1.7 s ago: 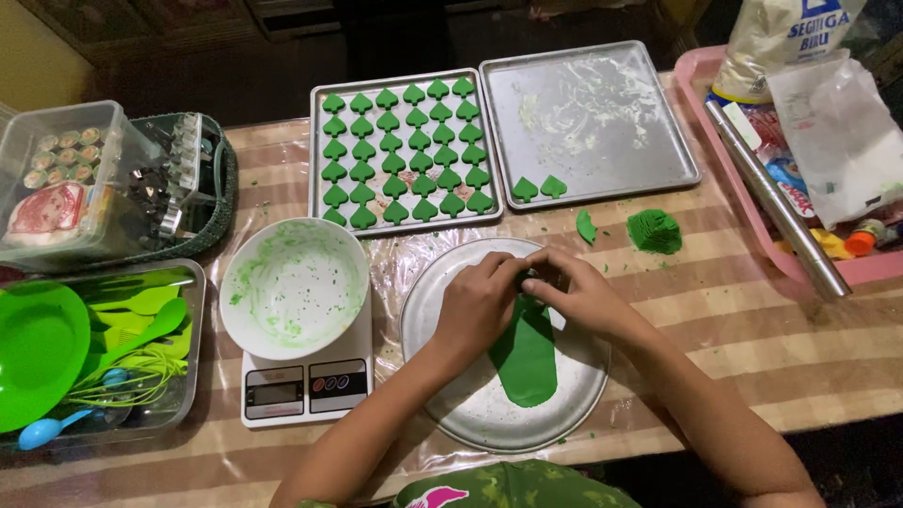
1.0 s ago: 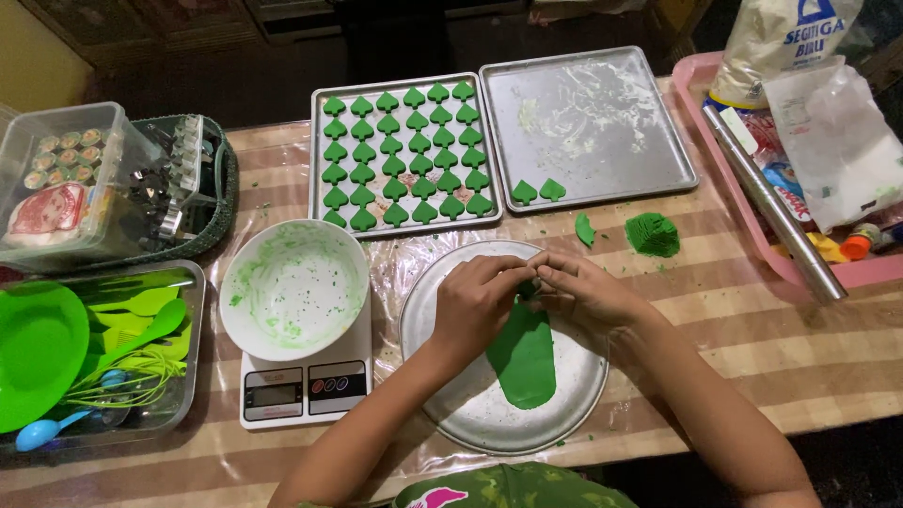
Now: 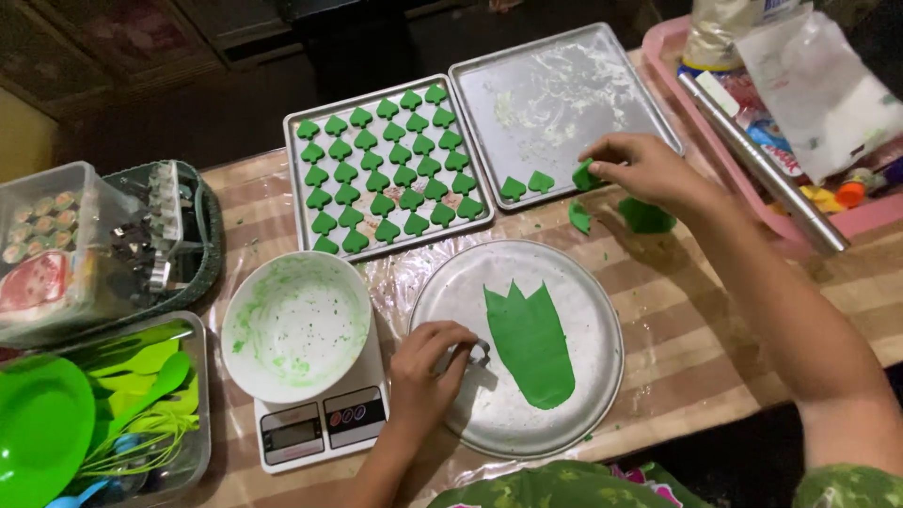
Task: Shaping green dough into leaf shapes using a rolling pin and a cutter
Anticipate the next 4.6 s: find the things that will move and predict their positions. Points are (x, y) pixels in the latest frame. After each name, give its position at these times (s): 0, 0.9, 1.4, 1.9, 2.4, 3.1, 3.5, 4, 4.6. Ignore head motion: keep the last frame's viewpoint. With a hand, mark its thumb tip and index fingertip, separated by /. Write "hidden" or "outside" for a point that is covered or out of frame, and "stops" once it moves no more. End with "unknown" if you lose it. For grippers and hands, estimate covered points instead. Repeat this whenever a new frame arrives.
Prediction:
metal leaf-shaped cutter: (478, 353) (487, 354) (487, 352) (487, 351) (487, 349) (483, 350) (482, 350) (482, 353) (489, 338)
green dough leaf: (586, 175) (558, 180) (538, 286) (626, 176) (581, 171) (566, 173) stops
left hand: (466, 347)/(472, 338) (476, 346)/(486, 321) (541, 305)/(532, 268) (603, 260)/(604, 228) (458, 342)/(467, 327) (468, 351)/(479, 337) (468, 351)/(477, 337) (468, 349)/(476, 335) (478, 354)/(467, 342)
right hand: (590, 167)/(582, 163) (565, 173)/(558, 167) (545, 282)/(532, 269) (636, 168)/(637, 151) (587, 168)/(580, 164) (569, 163)/(565, 163) (569, 163)/(565, 164) (565, 159)/(565, 152) (537, 266)/(525, 259)

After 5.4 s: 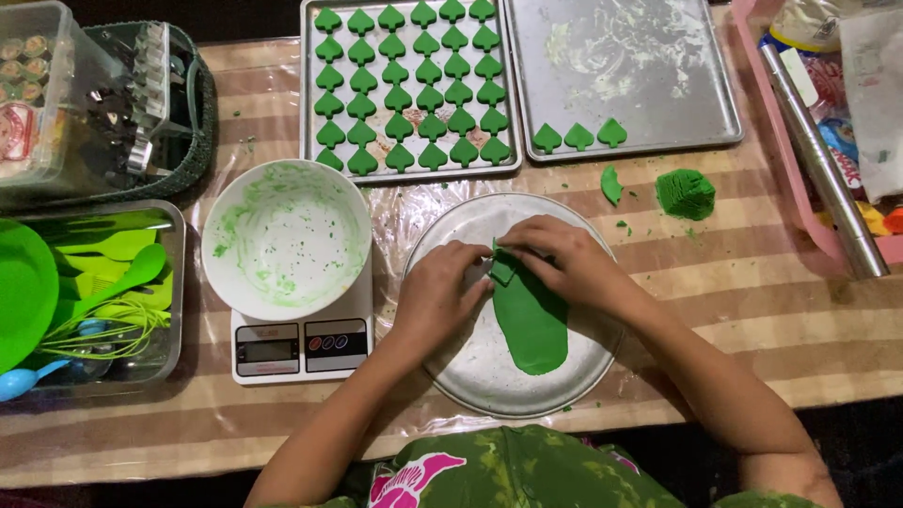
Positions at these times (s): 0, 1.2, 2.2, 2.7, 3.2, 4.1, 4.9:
left hand: (487, 284)/(489, 255) (488, 277)/(492, 269) (491, 277)/(491, 271) (499, 277)/(502, 258) (503, 276)/(498, 265) (491, 265)/(505, 254) (498, 255)/(503, 237)
right hand: (515, 253)/(505, 245) (525, 264)/(528, 258) (528, 267)/(530, 263) (524, 272)/(522, 255) (521, 276)/(525, 263) (543, 250)/(536, 236) (580, 228)/(575, 219)

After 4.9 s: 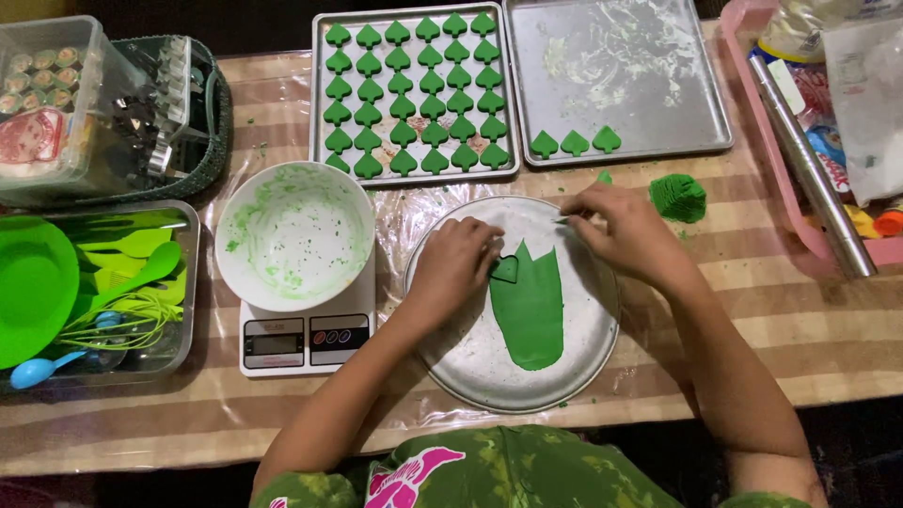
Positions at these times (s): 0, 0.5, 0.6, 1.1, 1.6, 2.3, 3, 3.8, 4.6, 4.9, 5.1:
metal leaf-shaped cutter: (504, 270) (507, 270) (508, 270) (515, 246) (510, 268) (523, 263) stops
green dough leaf: (504, 270) (504, 270) (504, 270) (507, 269) (510, 268) (507, 244) (644, 135) (630, 137) stops
small green dough scrap: (562, 220) (585, 220) (590, 220) (617, 220) stops
left hand: (494, 254)/(499, 236) (497, 263)/(498, 257) (496, 265)/(496, 260) (503, 245)/(508, 234) (504, 261)/(500, 259) (504, 245)/(504, 231) (515, 256)/(517, 238) (515, 262)/(521, 250) (514, 263)/(519, 252) (497, 267)/(507, 248) (506, 272)/(510, 262)
right hand: (573, 227)/(567, 219) (553, 230)/(548, 219) (552, 230)/(549, 220) (523, 249)/(507, 224) (548, 259)/(537, 257) (536, 246)/(527, 219) (648, 131)/(646, 108) (635, 127)/(633, 112) (634, 133)/(633, 122) (552, 234)/(549, 213) (545, 269)/(539, 243)

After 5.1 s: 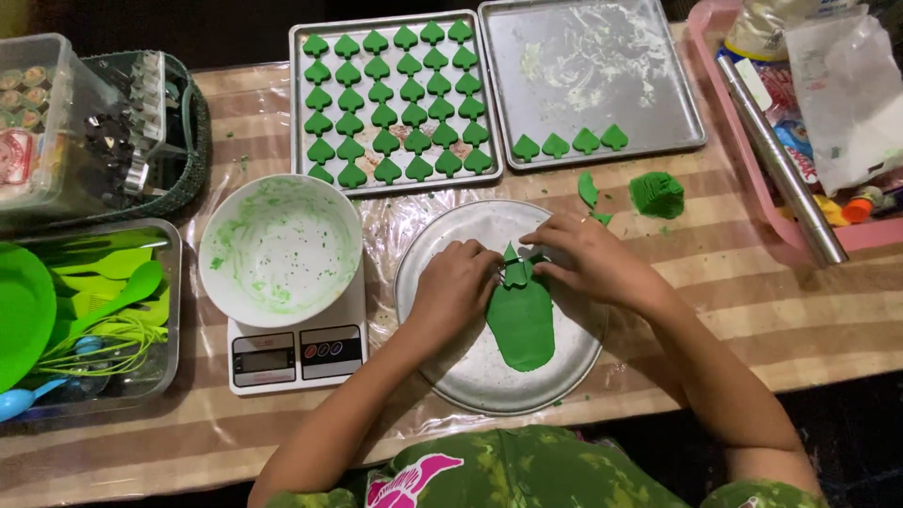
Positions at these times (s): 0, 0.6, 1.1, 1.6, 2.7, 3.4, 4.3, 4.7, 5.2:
left hand: (496, 276)/(499, 265) (510, 289)/(505, 275) (518, 293)/(503, 288) (506, 276)/(507, 270) (504, 276)/(505, 272) (510, 283)/(515, 264) (512, 281)/(510, 274) (507, 270)/(509, 267) (507, 273)/(501, 262)
right hand: (535, 271)/(527, 245) (532, 266)/(532, 260) (534, 268)/(525, 264) (540, 290)/(541, 265) (539, 282)/(534, 264) (538, 273)/(528, 234) (533, 276)/(529, 231) (532, 272)/(531, 239) (531, 262)/(529, 242)

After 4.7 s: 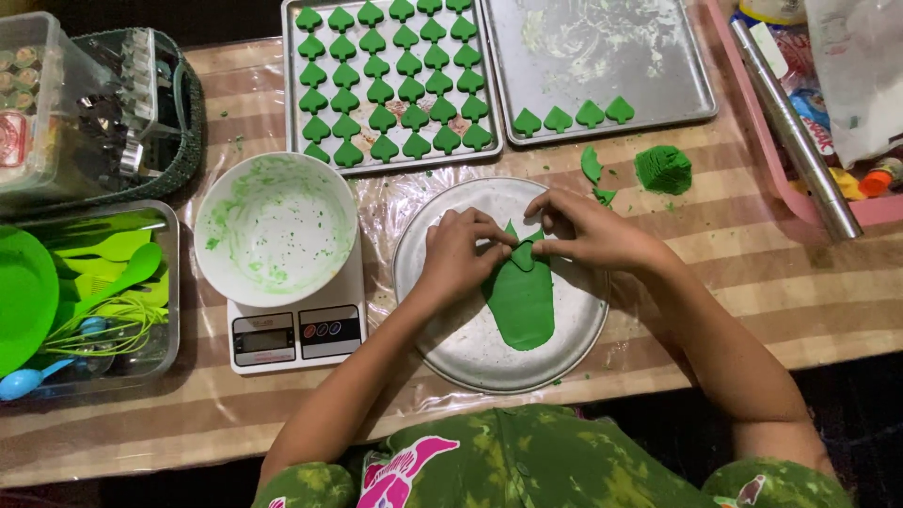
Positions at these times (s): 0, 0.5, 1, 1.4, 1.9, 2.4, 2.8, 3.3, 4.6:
small green dough trimming: hidden hidden (538, 235) (538, 237) (572, 208) (603, 201) stops
left hand: (507, 249)/(509, 246) (508, 252)/(501, 241) (503, 237)/(508, 226) (503, 234)/(512, 223) (515, 252)/(517, 229) (515, 262)/(512, 245) (521, 266)/(520, 240) (520, 266)/(513, 246) (509, 242)/(512, 224)
right hand: (533, 251)/(532, 216) (532, 240)/(530, 220) (556, 237)/(532, 231) (542, 245)/(536, 231) (576, 207)/(574, 199) (545, 247)/(538, 236) (545, 246)/(540, 234) (548, 248)/(545, 238) (523, 251)/(524, 240)

